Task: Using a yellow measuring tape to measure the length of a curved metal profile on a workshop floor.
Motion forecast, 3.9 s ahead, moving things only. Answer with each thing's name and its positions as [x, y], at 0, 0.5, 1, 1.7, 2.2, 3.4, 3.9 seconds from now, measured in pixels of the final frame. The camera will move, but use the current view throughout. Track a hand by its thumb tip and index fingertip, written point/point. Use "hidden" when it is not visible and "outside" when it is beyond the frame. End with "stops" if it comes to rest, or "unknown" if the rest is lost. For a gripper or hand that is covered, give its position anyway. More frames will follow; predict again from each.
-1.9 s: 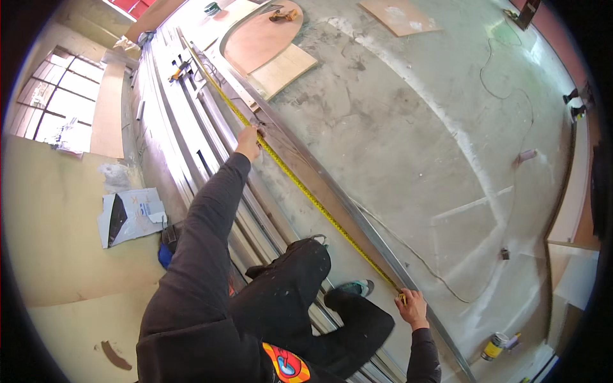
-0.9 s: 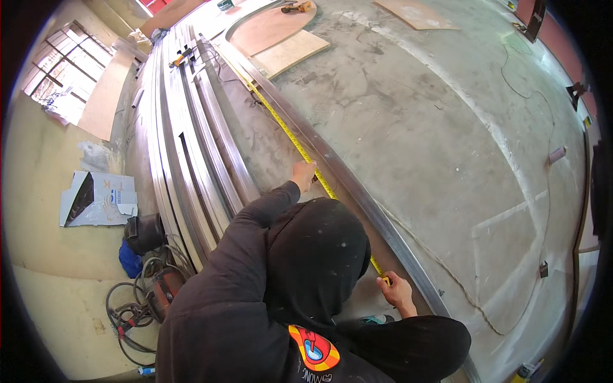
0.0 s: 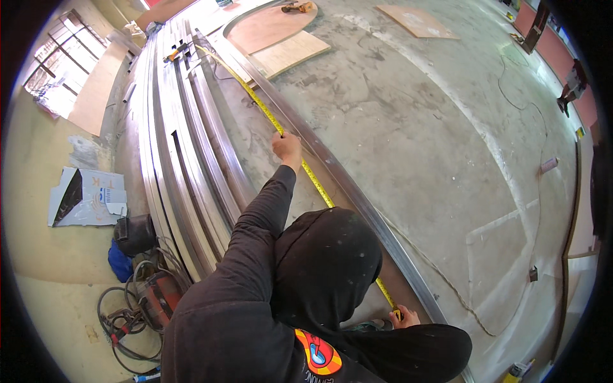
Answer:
yellow measuring tape: [308, 171] [317, 175] [309, 160] [315, 170] [312, 171] [317, 168] [321, 168]
left hand: [286, 133]/[289, 133] [298, 140]/[300, 141] [319, 170]/[320, 174] [330, 183]/[332, 188] [326, 185]/[324, 188] [329, 180]/[329, 184] [328, 179]/[326, 183]
right hand: [391, 314]/[400, 307] [393, 316]/[401, 311] [390, 305]/[398, 302] [388, 300]/[392, 298] stops

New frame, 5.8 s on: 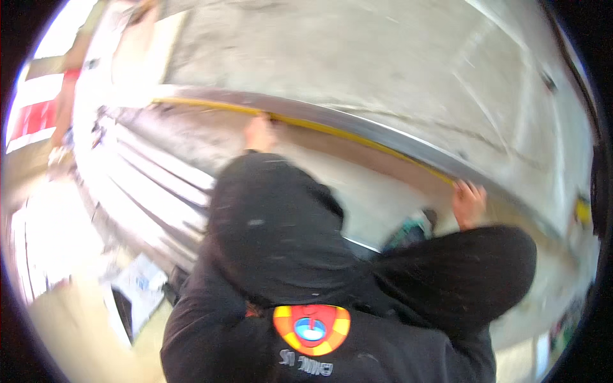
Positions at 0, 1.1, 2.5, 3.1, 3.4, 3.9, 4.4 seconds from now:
yellow measuring tape: [306, 124] [261, 111] [236, 131] [272, 133] [279, 120] [284, 130] [284, 119]
left hand: [280, 119]/[279, 115] [278, 120]/[276, 115] [253, 134]/[247, 132] [250, 122]/[248, 119] [254, 112]/[254, 110] [259, 118]/[259, 115] [264, 111]/[268, 111]
right hand: [465, 189]/[467, 184] [456, 208]/[459, 209] [446, 223]/[450, 223] [453, 210]/[457, 209] [457, 200]/[461, 199] [455, 205]/[458, 205] [458, 192]/[461, 192]

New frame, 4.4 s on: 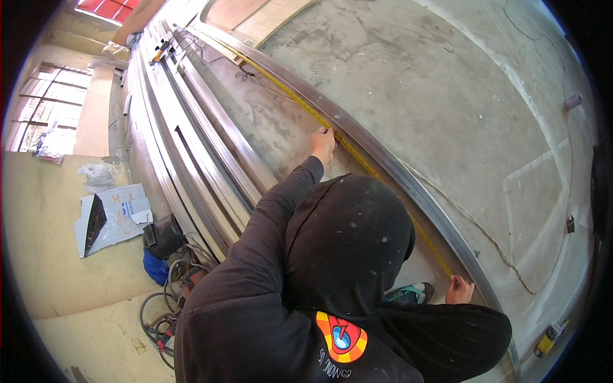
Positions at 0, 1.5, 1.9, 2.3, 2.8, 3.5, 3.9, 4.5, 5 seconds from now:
yellow measuring tape: [347, 146] [327, 127] [348, 156] [332, 126] [358, 161] [378, 171] [376, 169] [373, 163] [372, 159]
left hand: [332, 128]/[334, 130] [341, 138]/[338, 134] [339, 138]/[333, 133] [345, 136]/[342, 131] [329, 127]/[327, 126] [333, 130]/[333, 127] [340, 137]/[340, 132] [345, 138]/[342, 132] [357, 134]/[353, 137]

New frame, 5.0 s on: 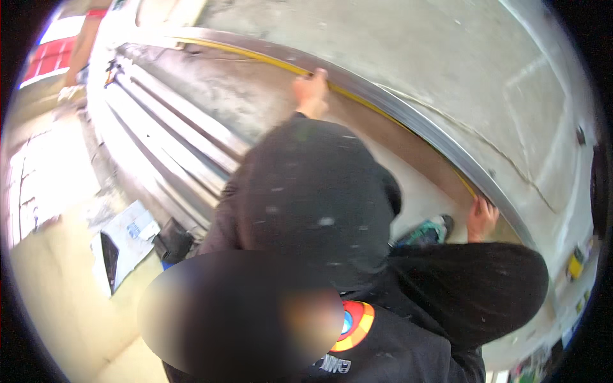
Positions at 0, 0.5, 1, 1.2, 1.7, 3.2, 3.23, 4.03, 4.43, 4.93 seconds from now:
yellow measuring tape: [340, 91] [283, 65] [278, 66] [276, 67] [281, 68] [268, 84] [271, 82] [351, 115] [357, 112] [354, 105]
left hand: [314, 70]/[312, 75] [319, 72]/[315, 74] [317, 72]/[312, 74] [314, 71]/[307, 76] [310, 73]/[308, 77] [292, 87]/[286, 91] [293, 88]/[287, 92] [297, 78]/[300, 81] [281, 69]/[281, 69] [287, 67]/[288, 68]
right hand: [474, 195]/[478, 193] [474, 195]/[477, 192] [472, 193]/[475, 191] [471, 191]/[474, 189] [470, 201]/[473, 200] [454, 222]/[457, 221] [454, 223]/[457, 222] [470, 210]/[471, 210] [474, 202]/[475, 202] [475, 201]/[477, 201]

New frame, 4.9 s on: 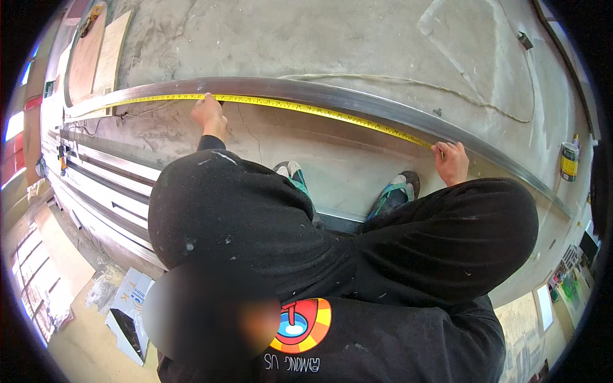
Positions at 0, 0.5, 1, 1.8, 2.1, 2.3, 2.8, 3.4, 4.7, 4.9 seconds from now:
yellow measuring tape: [278, 103] [236, 98] [233, 97] [239, 98] [238, 100] [237, 105] [193, 112] [183, 115] [208, 120] [204, 122]
left hand: [208, 92]/[210, 93] [210, 92]/[216, 96] [213, 92]/[218, 97] [214, 92]/[219, 99] [215, 94]/[219, 97] [208, 95]/[211, 97] [208, 106]/[203, 111] [198, 110]/[195, 114] [171, 115]/[176, 108] [167, 117]/[170, 110]
right hand: [436, 147]/[439, 146] [437, 144]/[440, 141] [437, 145]/[440, 144] [435, 147]/[438, 146] [431, 156]/[433, 156] [433, 164]/[436, 164] [430, 176]/[433, 176] [426, 173]/[428, 173] [430, 160]/[431, 161] [425, 165]/[428, 164]

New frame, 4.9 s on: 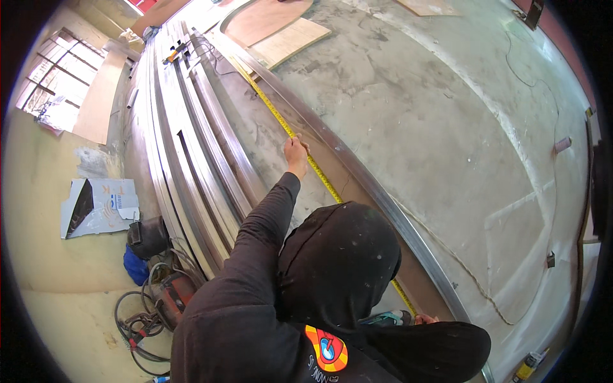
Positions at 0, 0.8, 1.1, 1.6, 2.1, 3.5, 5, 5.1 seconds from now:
yellow measuring tape: [318, 170] [309, 152] [307, 152] [311, 154] [310, 154] [302, 146] [315, 154] [315, 153]
left hand: [294, 137]/[300, 135] [323, 167]/[326, 164] [319, 165]/[322, 166] [327, 172]/[322, 178] [324, 168]/[317, 175] [313, 158]/[314, 154] [335, 177]/[344, 182] [335, 177]/[345, 184]
right hand: [421, 316]/[423, 317] [415, 307]/[419, 308] [414, 304]/[417, 305] [418, 310]/[421, 310] [415, 306]/[419, 307] [415, 295]/[420, 295] [403, 299]/[412, 296] [403, 299]/[412, 296]

